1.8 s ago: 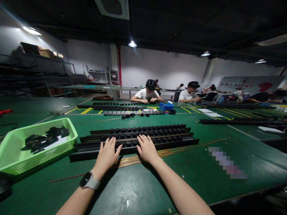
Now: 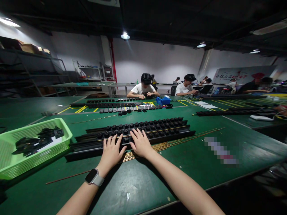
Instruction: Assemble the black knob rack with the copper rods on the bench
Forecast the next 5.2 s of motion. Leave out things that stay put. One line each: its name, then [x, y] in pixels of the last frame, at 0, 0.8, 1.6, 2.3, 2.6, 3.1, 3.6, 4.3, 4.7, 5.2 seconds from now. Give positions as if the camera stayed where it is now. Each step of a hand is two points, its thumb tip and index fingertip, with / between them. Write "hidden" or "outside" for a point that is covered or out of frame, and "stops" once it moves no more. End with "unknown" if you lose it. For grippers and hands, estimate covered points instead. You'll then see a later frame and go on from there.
left hand: [125, 146]/[122, 135] [120, 142]/[114, 133] [117, 144]/[107, 135] [119, 143]/[110, 134] [119, 144]/[111, 134] [124, 146]/[121, 135] [123, 148]/[121, 136] stops

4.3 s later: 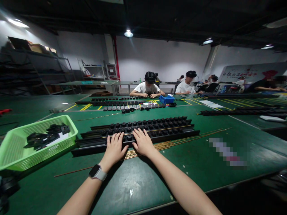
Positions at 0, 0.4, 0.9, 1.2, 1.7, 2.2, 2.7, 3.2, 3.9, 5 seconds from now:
right hand: [132, 143]/[131, 131] [135, 142]/[135, 131] [147, 133]/[145, 122] [154, 137]/[151, 126] [154, 137]/[152, 128] [157, 135]/[155, 126] [160, 133]/[159, 126] [162, 133]/[161, 127] [164, 133]/[162, 125] [170, 131]/[168, 126]

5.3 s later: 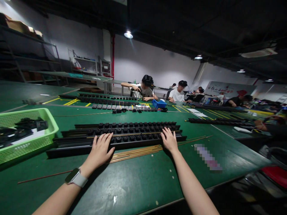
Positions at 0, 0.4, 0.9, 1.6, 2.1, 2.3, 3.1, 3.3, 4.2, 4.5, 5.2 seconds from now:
right hand: [162, 134]/[162, 129] [165, 132]/[163, 127] [163, 133]/[161, 131] [159, 135]/[157, 129] [156, 136]/[155, 129] [154, 137]/[153, 129] [150, 139]/[148, 130] [149, 139]/[147, 131] [146, 140]/[144, 130] [146, 140]/[144, 131] [150, 138]/[149, 129]

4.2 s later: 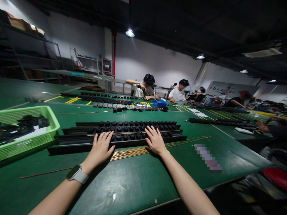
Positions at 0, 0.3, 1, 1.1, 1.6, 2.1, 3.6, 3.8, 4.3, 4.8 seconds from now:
right hand: [146, 139]/[144, 129] [146, 139]/[144, 130] [150, 137]/[149, 129] [151, 137]/[149, 129] [155, 135]/[154, 129] [160, 133]/[159, 128] [158, 133]/[158, 127] [158, 134]/[156, 127] [152, 137]/[151, 129] [150, 138]/[149, 129]

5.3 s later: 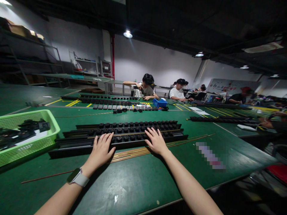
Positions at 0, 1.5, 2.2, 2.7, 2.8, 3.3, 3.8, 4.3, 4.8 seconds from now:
right hand: [146, 140]/[144, 130] [154, 136]/[153, 128] [161, 133]/[161, 128] [165, 131]/[164, 127] [165, 131]/[164, 127] [163, 132]/[161, 129] [160, 134]/[159, 129] [158, 135]/[156, 129] [155, 136]/[153, 129]

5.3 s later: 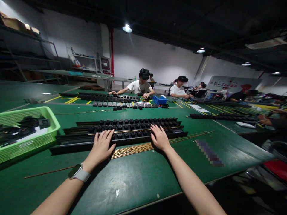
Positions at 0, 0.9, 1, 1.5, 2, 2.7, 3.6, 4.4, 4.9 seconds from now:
left hand: [114, 142]/[114, 130] [113, 142]/[114, 130] [113, 142]/[113, 130] [113, 143]/[113, 130] [113, 143]/[114, 130] [113, 143]/[114, 130] [113, 143]/[113, 130] [110, 137]/[102, 128] [113, 139]/[108, 128]
right hand: [151, 135]/[149, 127] [149, 135]/[147, 127] [149, 135]/[147, 127] [130, 137]/[130, 127] [148, 129]/[150, 124] [204, 151]/[211, 147] [128, 139]/[128, 127] [125, 138]/[124, 130] [125, 139]/[125, 130]

